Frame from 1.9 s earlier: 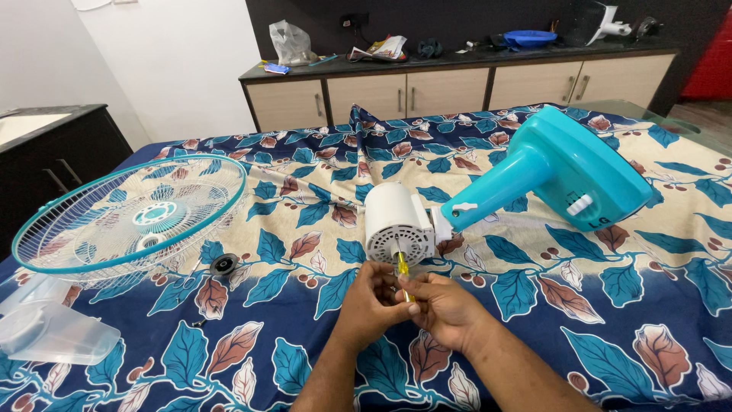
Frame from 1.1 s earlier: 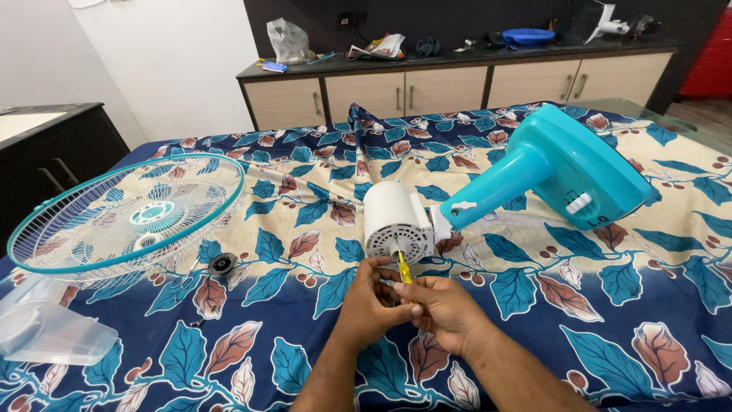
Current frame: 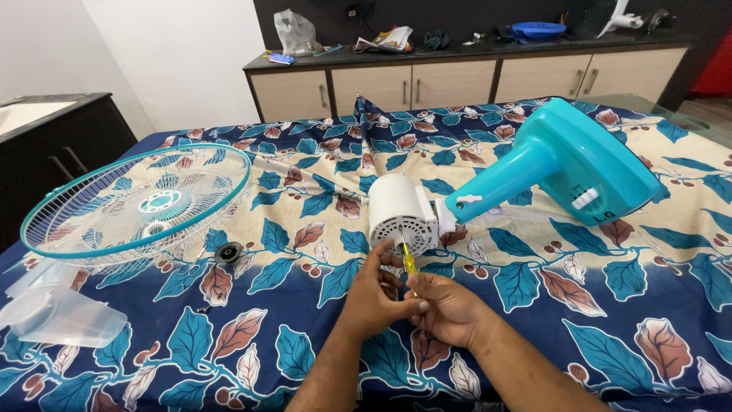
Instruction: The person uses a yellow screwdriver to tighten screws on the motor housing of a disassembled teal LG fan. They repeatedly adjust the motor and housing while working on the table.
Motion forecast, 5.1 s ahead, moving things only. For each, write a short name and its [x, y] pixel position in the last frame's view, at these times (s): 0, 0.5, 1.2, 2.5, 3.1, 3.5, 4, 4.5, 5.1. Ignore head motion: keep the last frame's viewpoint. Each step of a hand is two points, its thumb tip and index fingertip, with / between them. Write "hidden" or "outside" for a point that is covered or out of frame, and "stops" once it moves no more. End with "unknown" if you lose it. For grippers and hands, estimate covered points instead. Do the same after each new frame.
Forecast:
yellow screwdriver: [409, 264] [410, 269] [407, 265] [413, 269] [433, 246] [430, 244] [426, 236] [459, 232] [454, 240]
left hand: [423, 307]/[392, 243] [424, 308]/[391, 242] [424, 306]/[391, 240] [428, 320]/[393, 241] [405, 251]/[415, 273] [406, 249]/[412, 275] [407, 251]/[411, 278] [400, 246]/[390, 256] [405, 230]/[398, 236]
right hand: [416, 269]/[405, 281] [422, 267]/[406, 281] [416, 273]/[408, 287] [424, 276]/[413, 283] [431, 252]/[439, 248] [428, 248]/[429, 236] [432, 241]/[430, 237] [458, 236]/[461, 246] [448, 241]/[457, 255]

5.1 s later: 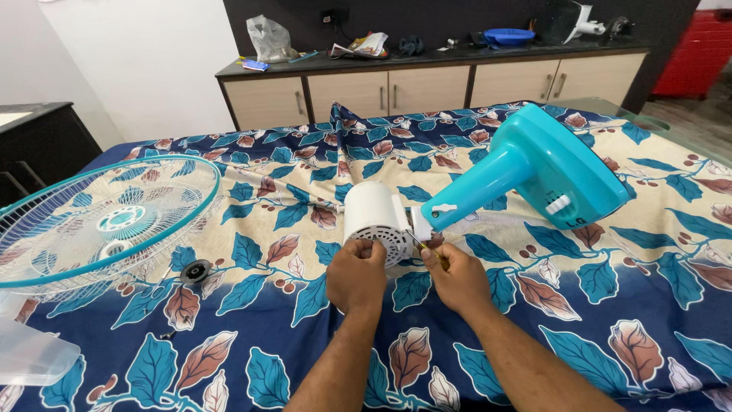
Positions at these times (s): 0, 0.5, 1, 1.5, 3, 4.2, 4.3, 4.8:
yellow screwdriver: [428, 248] [422, 259] [417, 268] [417, 270] [270, 274] [289, 275] stops
left hand: [377, 241]/[371, 246] [336, 265]/[327, 269] [218, 302]/[210, 307] [219, 304]/[191, 300] [269, 293]/[259, 297] [289, 241]/[308, 245] [319, 250]/[330, 262] [375, 270]/[360, 269]
right hand: [422, 250]/[432, 263] [415, 260]/[429, 276] [408, 269]/[428, 281] [406, 272]/[427, 282] [412, 275]/[424, 264] [382, 300]/[306, 345] [396, 290]/[316, 335] [451, 229]/[453, 232]

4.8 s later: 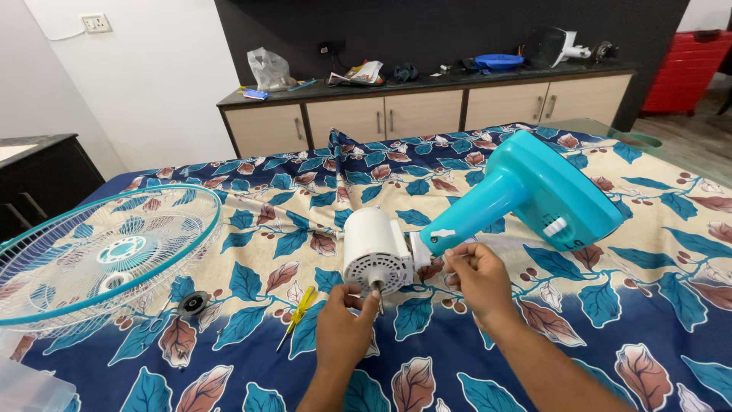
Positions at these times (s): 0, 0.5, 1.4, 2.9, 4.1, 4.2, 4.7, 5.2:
left hand: [375, 296]/[360, 295] [391, 308]/[380, 309] stops
right hand: [449, 253]/[452, 255] [430, 244]/[435, 227] [434, 234]/[456, 235] [458, 223]/[451, 211] [432, 242]/[434, 224] [438, 239]/[436, 216] [447, 224]/[466, 215] [442, 236]/[437, 221]

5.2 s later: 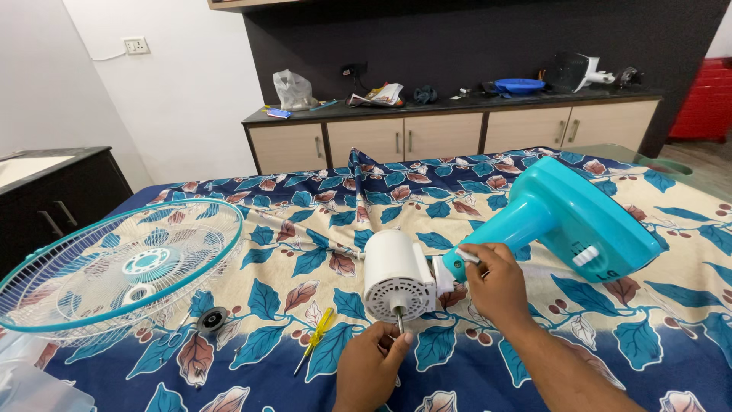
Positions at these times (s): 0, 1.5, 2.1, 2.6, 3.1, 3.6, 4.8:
yellow screwdriver: [317, 338] [317, 338] [317, 338] [317, 338] [317, 338] [317, 338] [443, 333]
left hand: [411, 336]/[399, 342] [411, 336]/[400, 343] [410, 336]/[400, 344] [409, 335]/[399, 342] [409, 335]/[399, 343] [402, 334]/[392, 337] [444, 345]/[438, 335]
right hand: [467, 264]/[462, 249] [480, 266]/[465, 261] [481, 262]/[472, 263] [477, 263]/[470, 260] [475, 294]/[463, 293] [456, 313]/[448, 313] [440, 317]/[442, 324]

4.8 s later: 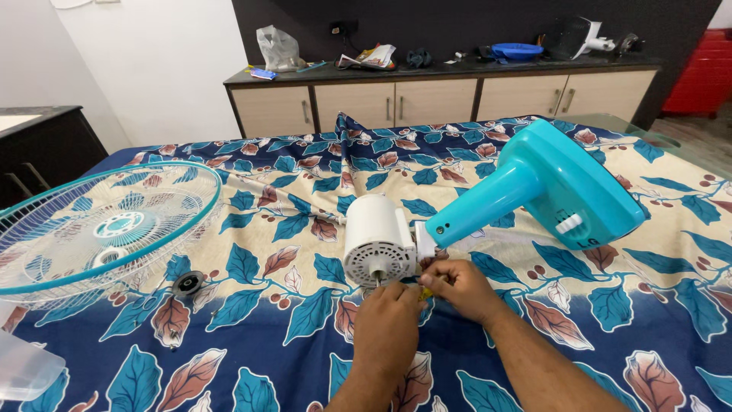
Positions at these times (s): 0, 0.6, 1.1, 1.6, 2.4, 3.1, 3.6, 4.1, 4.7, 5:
yellow screwdriver: [424, 293] [470, 274] [476, 262] [458, 268] [432, 301] [445, 225] [412, 198] [398, 194] [399, 198] [395, 209]
teal fan body with white motor: [498, 198] [498, 195] [495, 194] [484, 203] [479, 204] [474, 207] stops
left hand: [425, 305]/[419, 296] [373, 273]/[383, 282] [372, 265]/[384, 278] [354, 261]/[369, 270] [348, 278]/[332, 283] [384, 284]/[384, 236] [382, 282]/[384, 237] [381, 280]/[383, 237] [390, 272]/[375, 229] [378, 227]/[370, 189]
right hand: [423, 279]/[424, 286] [489, 236]/[491, 235] [476, 193]/[478, 206] [465, 193]/[460, 213] [436, 271]/[434, 254] [437, 212]/[452, 196] [398, 198]/[412, 181] [395, 201]/[399, 191] [400, 208]/[393, 196] [398, 220]/[392, 209]

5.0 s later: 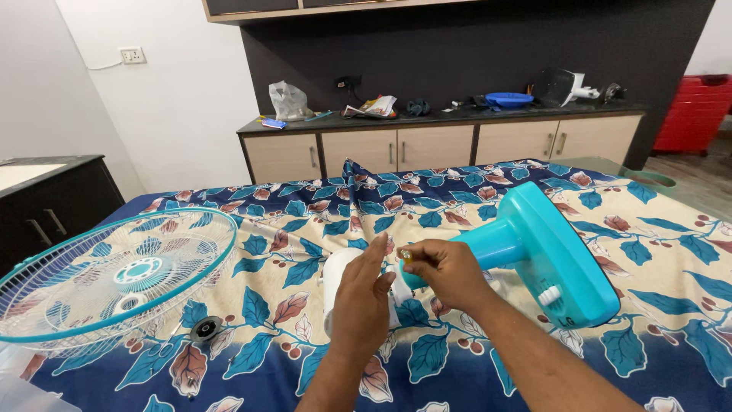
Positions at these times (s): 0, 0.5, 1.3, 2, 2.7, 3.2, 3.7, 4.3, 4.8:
yellow screwdriver: [406, 256] [398, 266] [399, 271] [411, 273] [414, 247] [419, 245] [418, 251] [423, 259] [425, 258]
left hand: [390, 274]/[382, 237] [389, 267]/[394, 253] [410, 272]/[399, 269] [430, 279]/[407, 275] [393, 313]/[368, 272] [393, 317]/[368, 273] stops
right hand: [408, 265]/[403, 254] [448, 282]/[435, 227] [451, 281]/[437, 235] [413, 278]/[415, 261] [413, 253]/[417, 234] [409, 249]/[414, 231] [408, 257]/[414, 242] [423, 257]/[417, 235] [423, 260]/[423, 237]

